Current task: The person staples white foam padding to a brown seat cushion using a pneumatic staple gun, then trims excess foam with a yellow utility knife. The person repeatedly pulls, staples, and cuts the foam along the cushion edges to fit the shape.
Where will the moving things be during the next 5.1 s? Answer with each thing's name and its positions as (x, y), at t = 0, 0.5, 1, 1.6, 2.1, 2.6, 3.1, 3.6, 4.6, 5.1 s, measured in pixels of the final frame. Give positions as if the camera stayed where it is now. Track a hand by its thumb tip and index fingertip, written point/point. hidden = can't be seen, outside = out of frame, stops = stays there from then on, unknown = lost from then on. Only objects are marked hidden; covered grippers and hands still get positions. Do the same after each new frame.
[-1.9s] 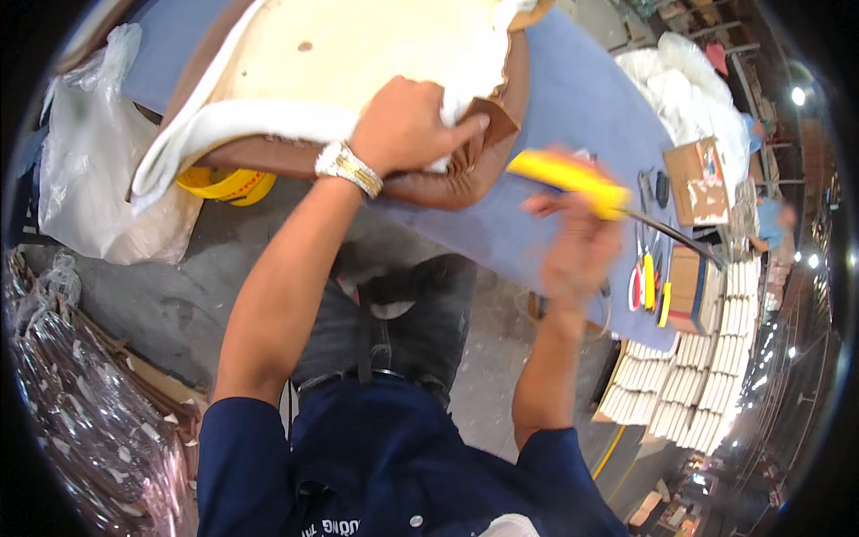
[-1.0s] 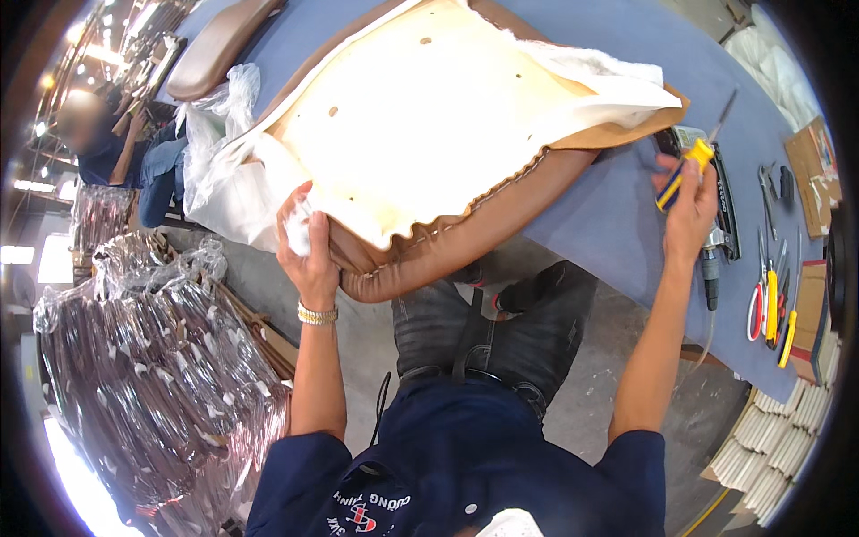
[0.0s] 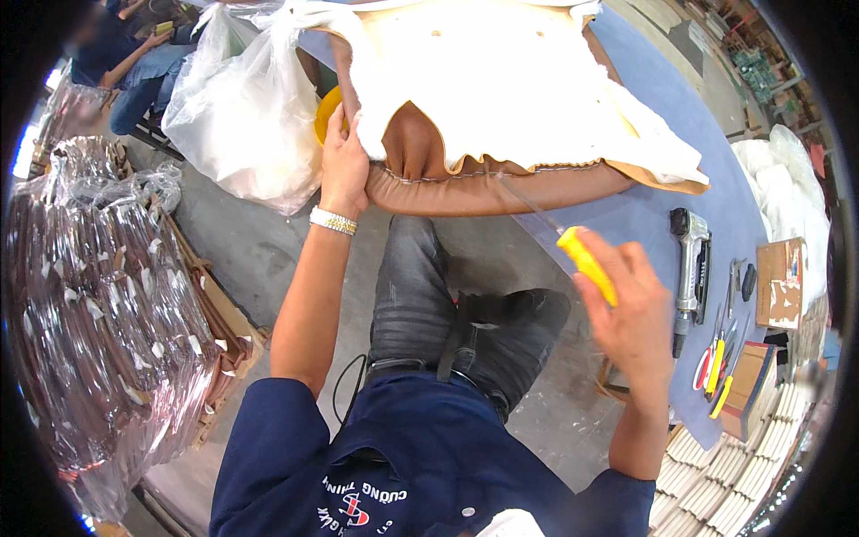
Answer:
brown seat cushion with plywood base: (490, 87) (479, 89) (500, 96) (482, 100) (485, 113) (490, 104) (502, 88) (547, 78) (655, 81) (728, 110)
yellow-handled screwdriver: (572, 244) (718, 303) (717, 306) stops
silver pneumatic staple gun: (691, 266) (691, 266) (709, 275) (559, 268) (547, 250) (617, 284) (703, 296) stops
left hand: (356, 116)/(356, 99) (354, 145)/(369, 134) (450, 199)/(385, 167) (405, 192)/(372, 167) (384, 193)/(379, 172) (385, 178)/(379, 157) (371, 189)/(349, 173) (361, 60)/(350, 31) (636, 132)/(585, 32) (727, 157)/(682, 8)
right hand: (592, 275)/(593, 228) (710, 308)/(721, 296) (705, 275)/(715, 265) (545, 294)/(552, 264) (525, 285)/(540, 263) (602, 304)/(618, 287) (674, 201)/(687, 199) (565, 239)/(589, 216) (574, 249)/(607, 92) (748, 139)/(733, 104)

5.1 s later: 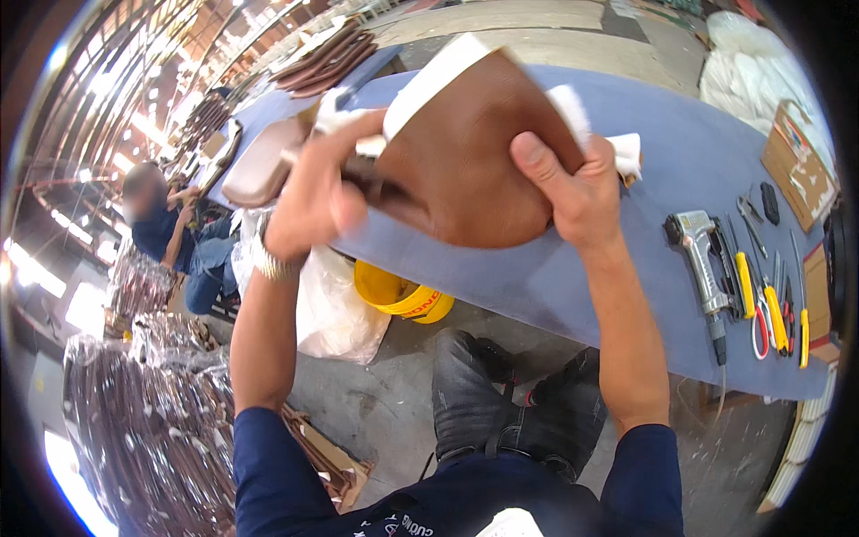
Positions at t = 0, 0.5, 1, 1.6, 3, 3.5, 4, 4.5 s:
brown seat cushion with plywood base: (463, 154) (480, 225) (468, 229) (461, 238) (471, 212) (467, 216) (453, 232) (457, 233)
silver pneumatic staple gun: (701, 266) (701, 266) (701, 266) (718, 252) (555, 402) (559, 388) (563, 347) (541, 318)
left hand: (403, 229)/(401, 119) (501, 350)/(494, 298) (511, 311)/(500, 300) (519, 302)/(506, 308) (538, 304)/(520, 233) (497, 308)/(456, 297) (506, 278)/(493, 281) (503, 271)/(497, 272)
right hand: (508, 144)/(498, 124) (487, 301)/(488, 284) (640, 233)/(650, 217) (707, 253)/(716, 253) (541, 419)/(561, 392) (546, 407)/(561, 380) (535, 381)/(541, 352) (521, 337)/(523, 321)

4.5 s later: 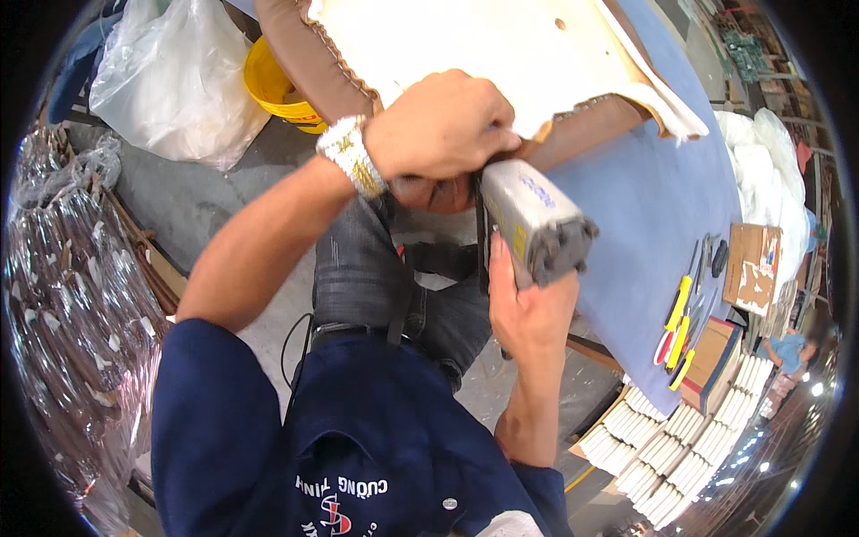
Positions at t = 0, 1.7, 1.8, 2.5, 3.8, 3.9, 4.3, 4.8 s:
brown seat cushion with plywood base: (470, 56) (450, 53) (449, 52) (446, 43) (446, 34) (442, 37) (469, 22) (566, 47)
silver pneumatic staple gun: (528, 228) (556, 212) (555, 207) (542, 203) (525, 215) (522, 214) (585, 277) (616, 308)
left hand: (511, 142)/(492, 135) (508, 132)/(481, 124) (509, 130)/(483, 122) (497, 126)/(464, 117) (475, 123)/(466, 112) (475, 123)/(466, 113) (405, 27)/(409, 8) (589, 97)/(581, 72)
right hand: (501, 244)/(510, 223) (529, 223)/(529, 213) (528, 219)/(528, 210) (514, 221)/(526, 196) (486, 236)/(501, 210) (486, 235)/(501, 207) (585, 271)/(588, 243) (642, 306)/(638, 287)

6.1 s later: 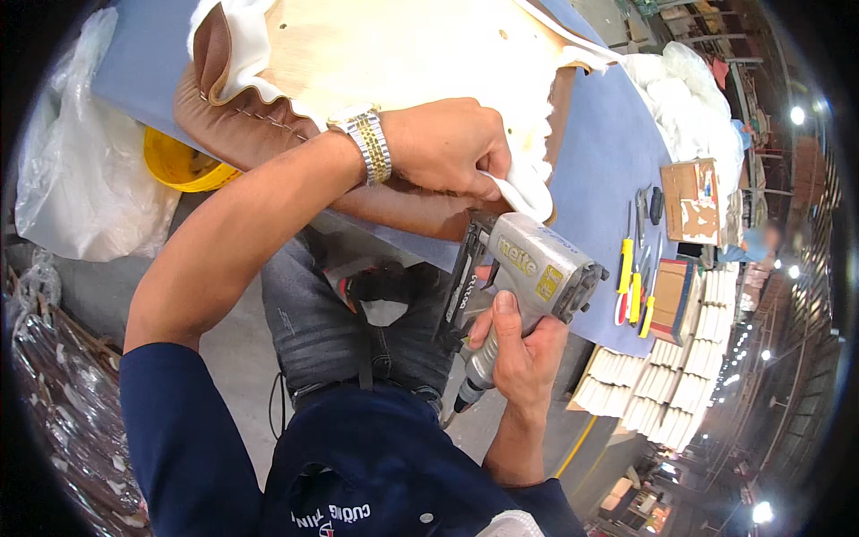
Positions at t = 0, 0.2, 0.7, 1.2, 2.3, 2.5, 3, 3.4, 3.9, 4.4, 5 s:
brown seat cushion with plywood base: (400, 70) (393, 77) (396, 68) (396, 79) (391, 91) (396, 92) (415, 97) (410, 93) (388, 92) (387, 114) (402, 104)
silver pneumatic staple gun: (517, 282) (516, 268) (527, 297) (518, 262) (523, 282) (520, 264) (503, 333) (507, 318) (505, 291) (513, 290) (481, 331)
left hand: (489, 196)/(484, 185) (494, 194)/(486, 185) (486, 181)/(485, 171) (475, 182)/(475, 175) (482, 186)/(459, 180) (474, 190)/(454, 178) (456, 219)/(441, 174) (468, 198)/(452, 168) (467, 190)/(455, 174) (467, 197)/(463, 186) (468, 215)/(425, 184)
right hand: (494, 294)/(507, 258) (494, 277)/(492, 253) (518, 304)/(520, 272) (505, 284)/(511, 248) (496, 296)/(514, 259) (496, 282)/(503, 252) (490, 356)/(496, 317) (482, 338)/(495, 298) (477, 309)/(493, 269) (477, 310)/(498, 271) (463, 355)/(471, 321)

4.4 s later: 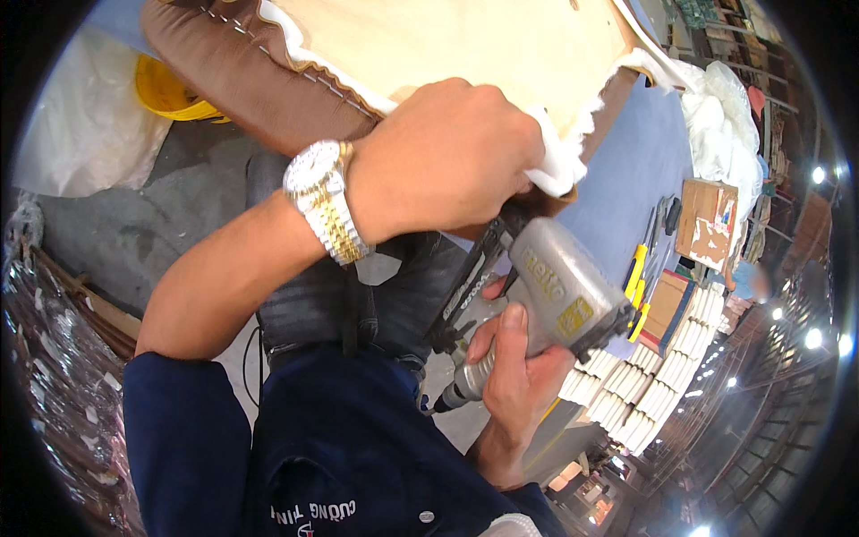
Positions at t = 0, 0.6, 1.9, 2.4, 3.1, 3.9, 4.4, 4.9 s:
brown seat cushion with plywood base: (429, 56) (429, 23) (432, 54) (423, 2) outside outside (408, 16) outside
yellow-handled screwdriver: (639, 254) (639, 254) (639, 254) (652, 257) (670, 262) (531, 309) (495, 302) (468, 292)
silver pneumatic staple gun: (537, 289) (487, 320) (520, 300) (634, 253) (616, 236) stops
left hand: (509, 174)/(505, 160) (508, 196)/(465, 150) (506, 188)/(490, 165) (486, 175)/(415, 114) (419, 144)/(408, 107) (437, 159)/(398, 131) (426, 176)/(411, 157) (398, 133)/(384, 103)
right hand: (495, 305)/(525, 264) (465, 345)/(480, 308) (464, 308)/(506, 271) (622, 255)/(651, 236) (644, 278)/(652, 273) (520, 340)/(540, 296) (484, 323)/(498, 285) (450, 312)/(462, 272)

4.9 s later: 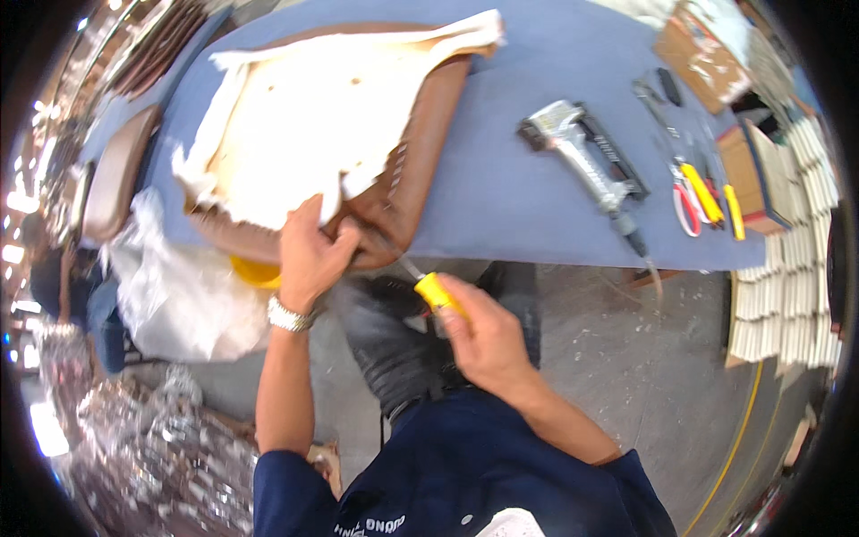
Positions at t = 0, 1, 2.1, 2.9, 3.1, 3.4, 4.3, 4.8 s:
brown seat cushion with plywood base: (322, 128) (314, 125) (318, 149) (304, 148) (317, 142) (325, 160) (339, 173) (336, 169)
yellow-handled screwdriver: (428, 286) (426, 292) (659, 163) stops
silver pneumatic staple gun: (584, 158) (584, 158) (584, 158) (575, 149) (588, 143) (587, 234) (445, 293) (429, 281)
left hand: (343, 226)/(330, 217) (325, 236)/(300, 205) (243, 281)/(234, 269) (386, 253)/(368, 214) (395, 232)/(364, 222) (390, 228)/(365, 218) (386, 227)/(376, 224) (358, 235)/(362, 212)
right hand: (445, 312)/(444, 279) (451, 297)/(423, 280) (577, 163)/(585, 126) (572, 157)/(584, 124) (593, 144)/(604, 116) (597, 239)/(600, 206) (449, 323)/(457, 279) (441, 308)/(437, 286)

